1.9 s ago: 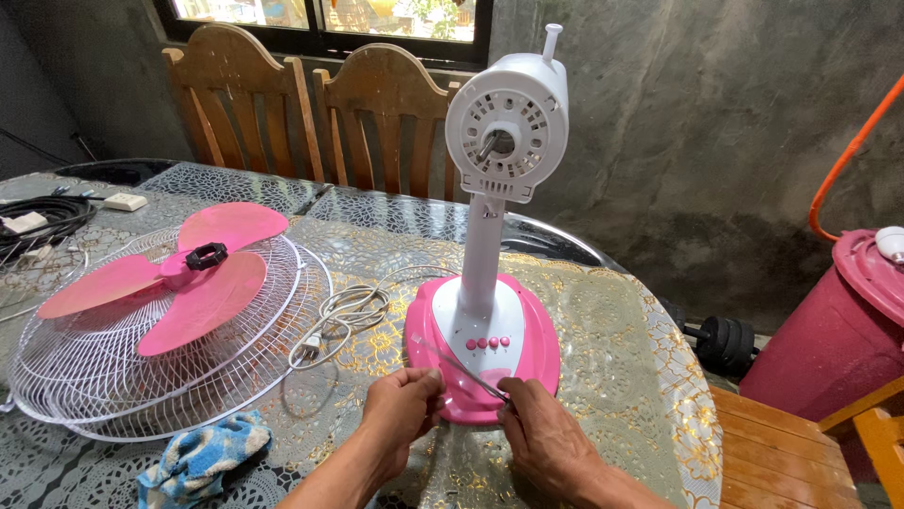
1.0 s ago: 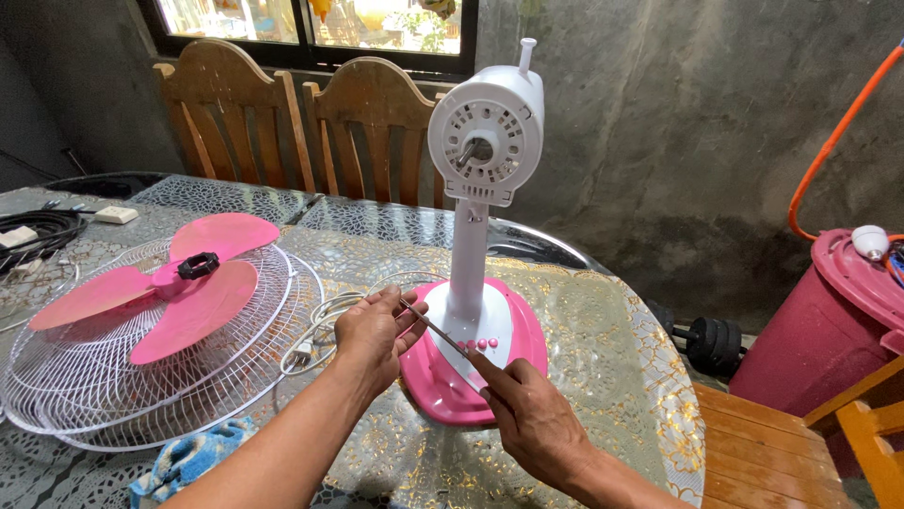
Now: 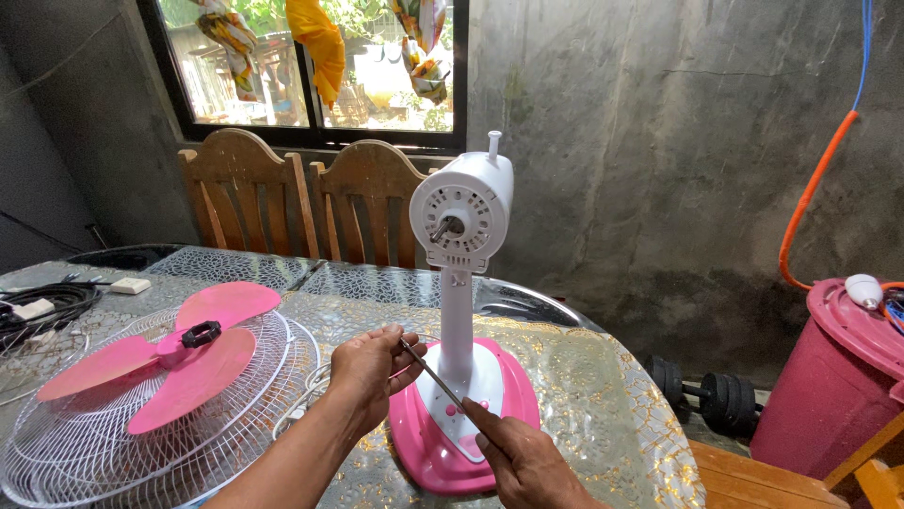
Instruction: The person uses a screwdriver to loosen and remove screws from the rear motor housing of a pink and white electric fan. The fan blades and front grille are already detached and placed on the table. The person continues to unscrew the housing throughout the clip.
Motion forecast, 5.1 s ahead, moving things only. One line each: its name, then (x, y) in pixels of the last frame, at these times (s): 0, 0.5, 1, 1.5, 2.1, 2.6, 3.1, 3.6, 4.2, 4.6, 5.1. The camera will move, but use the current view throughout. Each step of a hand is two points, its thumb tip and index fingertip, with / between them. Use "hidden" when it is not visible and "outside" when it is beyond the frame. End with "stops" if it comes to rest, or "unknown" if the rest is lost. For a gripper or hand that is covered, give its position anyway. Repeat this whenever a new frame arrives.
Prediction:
orange and green screwdriver: (460, 406) (470, 418) (476, 415) (433, 362) (431, 374) (453, 367) (448, 353) (448, 347) (436, 318) (428, 299) (427, 262)
pink and white fan body: (456, 328) (456, 328) (456, 328) (456, 328) (424, 323) (435, 320) stops
left hand: (395, 326)/(402, 332) (401, 331)/(416, 336) (435, 275)/(445, 284) (455, 178)/(459, 204) (465, 161)/(473, 231) (466, 159)/(469, 222) (457, 160)/(468, 224) (457, 162)/(471, 225) (460, 162)/(464, 222) (460, 161)/(468, 223) (464, 159)/(472, 211)
right hand: (481, 442)/(467, 403) (495, 450)/(472, 408) (477, 407)/(460, 379) (432, 329)/(436, 288) (428, 341)/(435, 302) (452, 339)/(458, 307) (446, 320)/(455, 296) (447, 316)/(456, 294) (442, 290)/(434, 275) (439, 268)/(416, 282) (441, 242)/(410, 258)

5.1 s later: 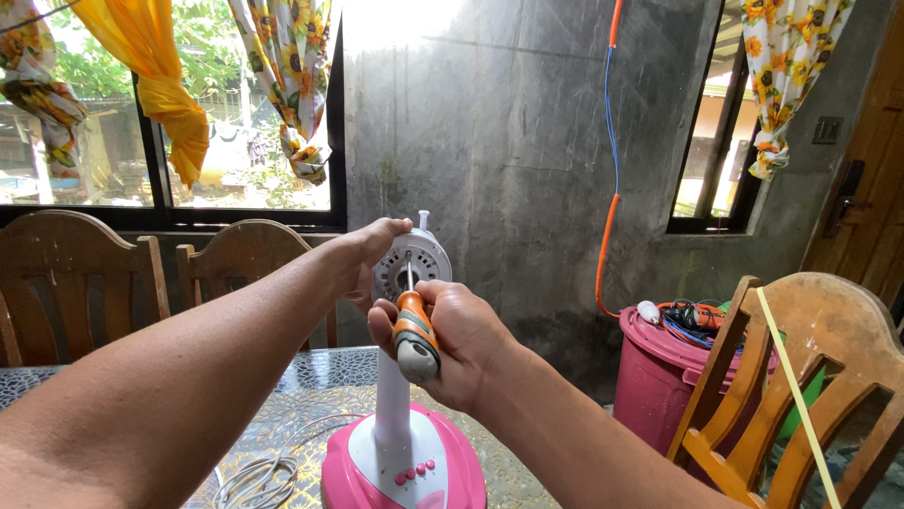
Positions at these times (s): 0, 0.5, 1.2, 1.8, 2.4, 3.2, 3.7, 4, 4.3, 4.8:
left hand: (407, 220)/(410, 266) (405, 223)/(407, 281) (406, 223)/(407, 284) (407, 222)/(409, 286) (408, 222)/(410, 283) (390, 273)/(392, 301) (408, 268)/(404, 278) (412, 267)/(410, 284) (409, 268)/(407, 285) (419, 265)/(399, 283)
right hand: (424, 288)/(393, 307) (412, 270)/(392, 292) (406, 272)/(395, 289) (417, 274)/(398, 288) (413, 266)/(399, 284) (413, 278)/(388, 281) (409, 276)/(391, 279) (410, 263)/(388, 280) (399, 257)/(378, 275) (399, 268)/(381, 280)

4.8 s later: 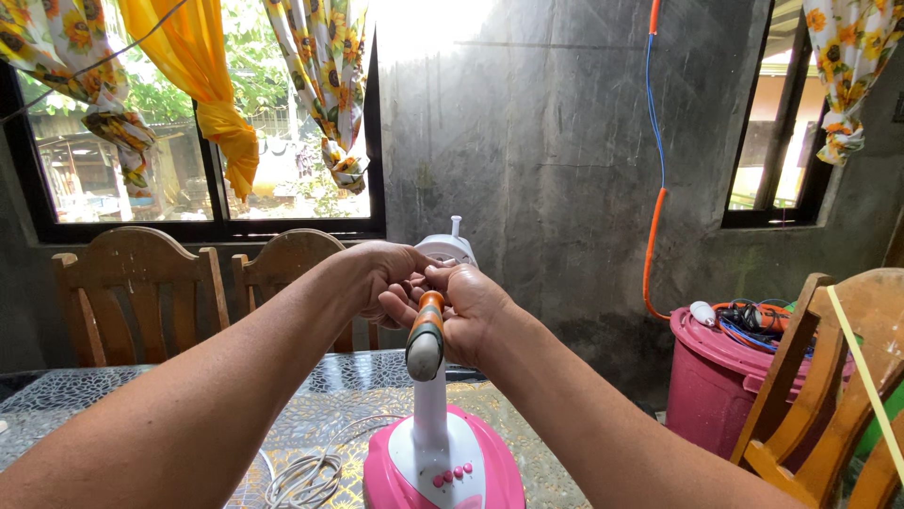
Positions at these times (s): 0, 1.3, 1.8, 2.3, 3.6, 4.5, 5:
left hand: (453, 264)/(433, 281) (427, 271)/(430, 277) (443, 264)/(444, 273) (441, 259)/(434, 274) (433, 269)/(436, 277) (410, 276)/(419, 222) (416, 271)/(427, 233)
right hand: (433, 267)/(416, 278) (432, 264)/(414, 296) (422, 276)/(424, 293) (424, 269)/(417, 288) (426, 267)/(417, 285) (437, 276)/(422, 298) (440, 272)/(426, 287)

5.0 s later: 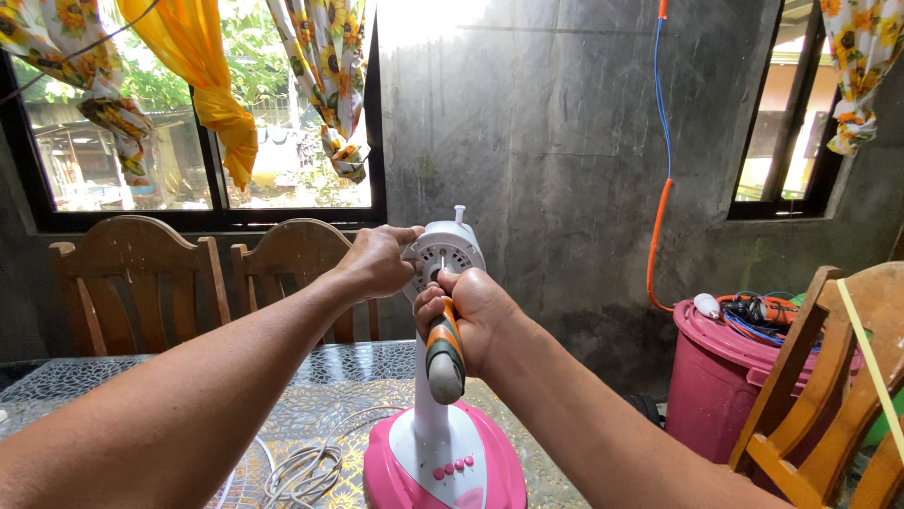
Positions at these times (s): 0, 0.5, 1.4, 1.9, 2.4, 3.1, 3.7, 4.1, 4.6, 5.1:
orange and green screwdriver: (444, 315) (441, 315) (432, 326) (427, 406) outside outside outside outside outside outside
left hand: (416, 266)/(427, 226) (405, 267)/(425, 229) (419, 274)/(404, 258) (408, 337)/(392, 310) (416, 451)/(401, 422) outside outside outside outside outside
right hand: (440, 268)/(425, 284) (439, 269)/(432, 281) (432, 277)/(425, 296) (422, 332)/(417, 364) (420, 448)/(413, 486) outside outside outside outside outside

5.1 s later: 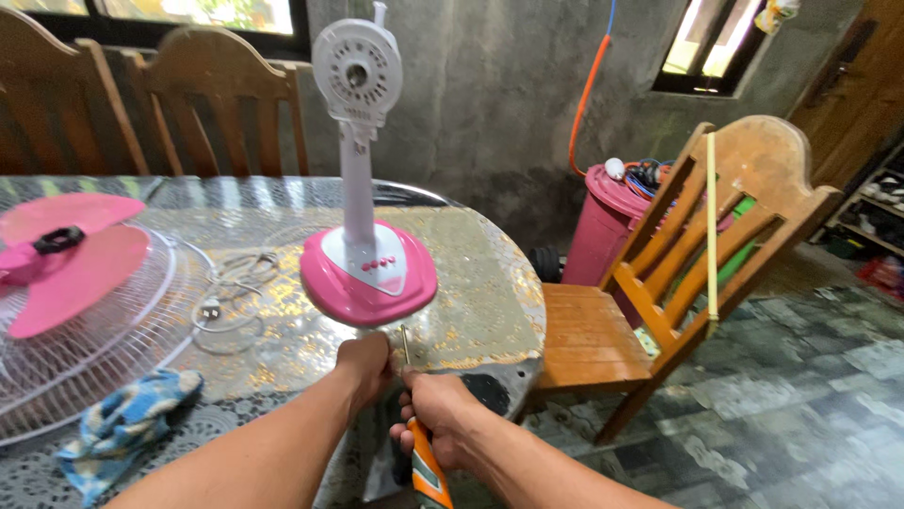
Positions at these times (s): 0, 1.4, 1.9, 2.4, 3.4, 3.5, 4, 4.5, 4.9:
orange and green screwdriver: (417, 427) (346, 276) (354, 246) (372, 207) (394, 198) (398, 197) (405, 191) (406, 178) (400, 166)
left hand: (389, 340)/(390, 342) (343, 172)/(351, 177) (359, 129)/(368, 132) (298, 46)/(368, 99) (318, 36)/(369, 84) (319, 36)/(366, 81) (331, 36)/(376, 84) (318, 32)/(366, 87) (310, 29)/(359, 89)
right hand: (404, 368)/(404, 399) (340, 213)/(331, 245) (351, 177)/(343, 210) (367, 131)/(360, 167) (391, 134)/(383, 164) (396, 133)/(386, 163) (403, 129)/(394, 160) (401, 121)/(394, 149) (395, 112)/(386, 136)

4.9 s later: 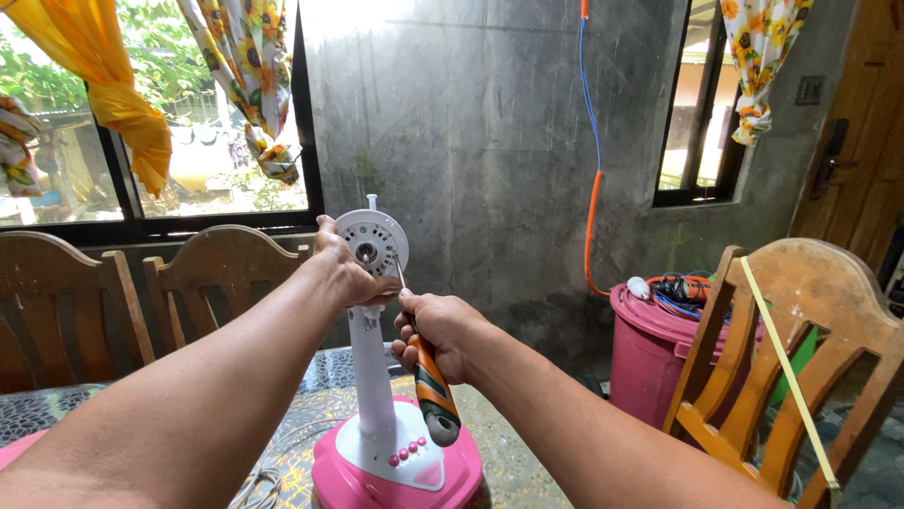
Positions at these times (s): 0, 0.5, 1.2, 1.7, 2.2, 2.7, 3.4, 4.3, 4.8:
orange and green screwdriver: (421, 349) (411, 343) (419, 317) (422, 309) (423, 300) (430, 307) (432, 307) (429, 320) (428, 324)
left hand: (314, 216)/(367, 258) (312, 218)/(364, 260) (319, 226)/(374, 247) (322, 226)/(381, 250) (326, 229)/(375, 258) (327, 228)/(383, 252) (332, 230)/(388, 252) stops
right hand: (409, 289)/(403, 320) (403, 283)/(397, 313) (400, 273)/(393, 289) (402, 267)/(391, 284) (400, 269)/(397, 281) (412, 275)/(404, 289) (414, 275)/(404, 288) (416, 282)/(408, 294) (415, 282)/(408, 297)

